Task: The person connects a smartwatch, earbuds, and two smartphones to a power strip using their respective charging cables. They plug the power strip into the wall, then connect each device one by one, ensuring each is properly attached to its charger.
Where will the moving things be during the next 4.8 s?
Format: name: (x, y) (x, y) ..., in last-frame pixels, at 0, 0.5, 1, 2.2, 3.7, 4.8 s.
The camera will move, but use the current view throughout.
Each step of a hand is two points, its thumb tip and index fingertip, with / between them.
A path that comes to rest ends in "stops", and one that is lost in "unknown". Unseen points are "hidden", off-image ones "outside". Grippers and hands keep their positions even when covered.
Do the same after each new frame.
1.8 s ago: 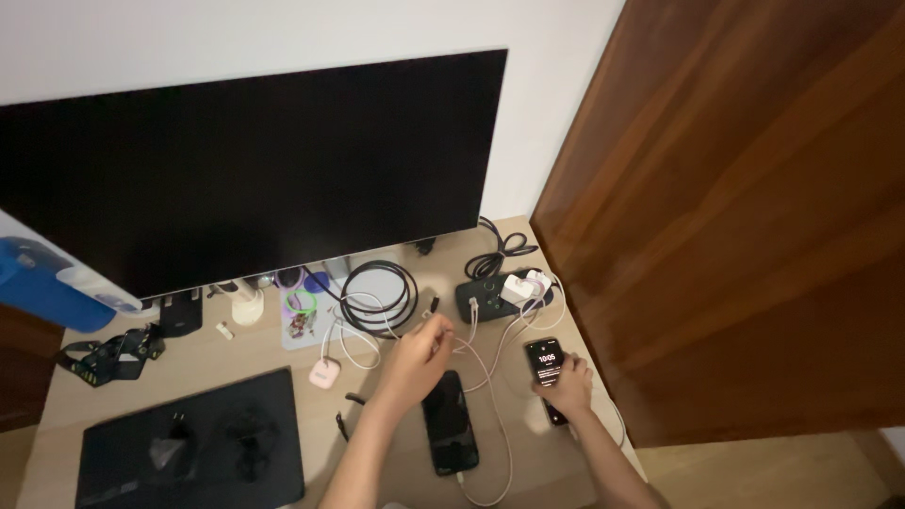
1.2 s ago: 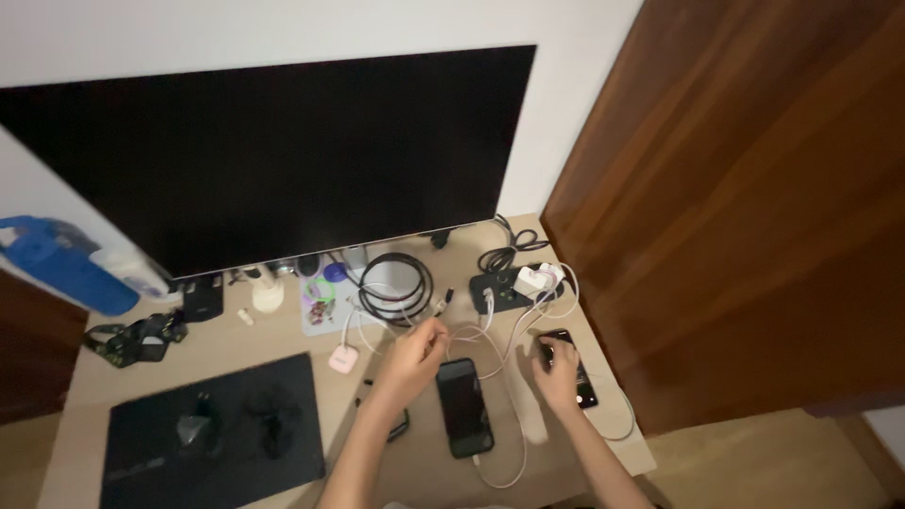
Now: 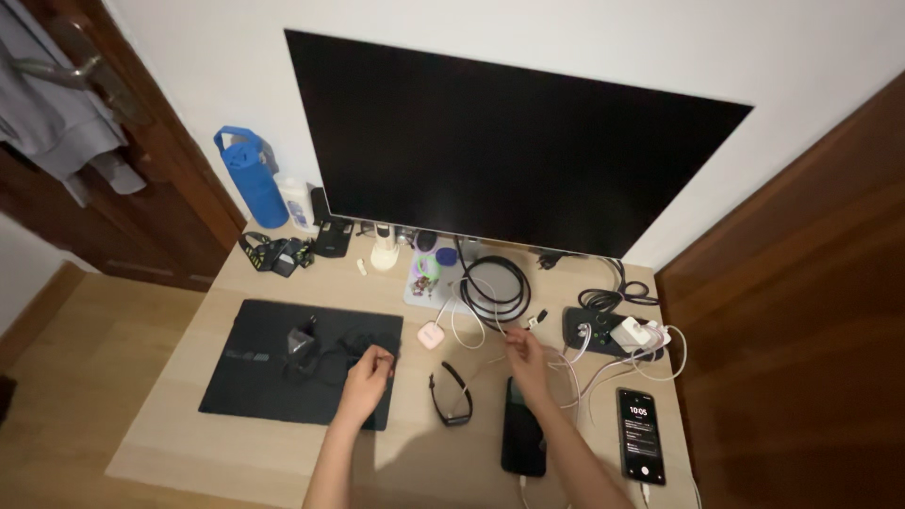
black power adapter with cable: (301, 344) (301, 344) (301, 344) (300, 343) (366, 245) (370, 284)
left hand: (387, 358)/(391, 361) (355, 357)/(356, 357) (301, 335)/(303, 336) (295, 347)/(301, 347) (311, 356)/(306, 355) (305, 376)/(309, 364)
right hand: (508, 342)/(509, 328) (468, 334)/(470, 320) (412, 328)/(415, 315) (289, 376)/(315, 334) (379, 258)/(365, 257) (389, 288)/(376, 274)

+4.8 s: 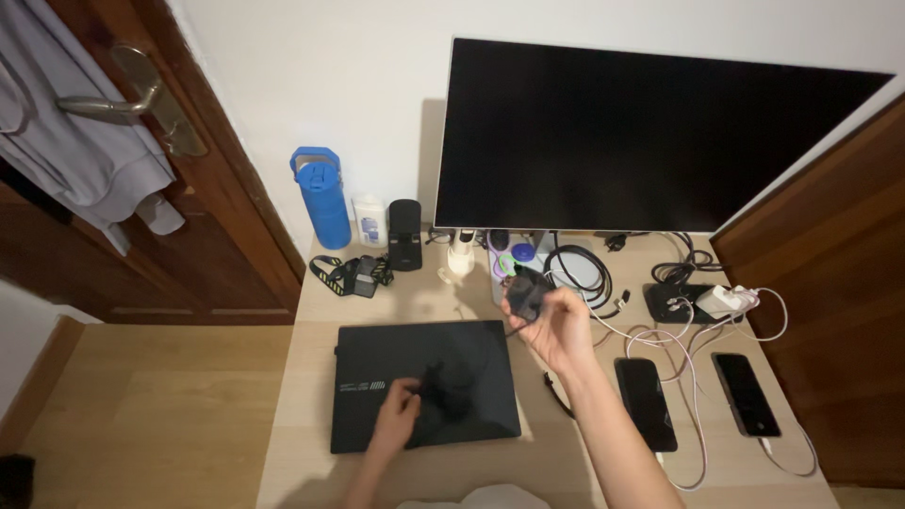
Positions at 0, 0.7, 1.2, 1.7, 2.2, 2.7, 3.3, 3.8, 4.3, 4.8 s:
black power adapter with cable: (527, 294) (524, 310) (529, 320) (594, 327) (679, 331) (753, 339) (717, 313) (708, 297) (695, 296) (693, 297)
left hand: (416, 396)/(415, 383) (410, 380)/(385, 374) (447, 368)/(412, 353) (448, 343)/(431, 340) (534, 317)/(519, 307) (629, 315)/(614, 308) (652, 311)/(638, 298) (643, 314)/(629, 305) (643, 314)/(629, 307) (639, 317)/(622, 311)
right hand: (548, 295)/(518, 282) (518, 315)/(504, 311) (529, 326)/(527, 308) (597, 333)/(596, 335) (684, 335)/(678, 337) (755, 340)/(748, 336) (709, 317)/(724, 308) (700, 307)/(708, 293) (689, 304)/(702, 294) (688, 306)/(702, 285)

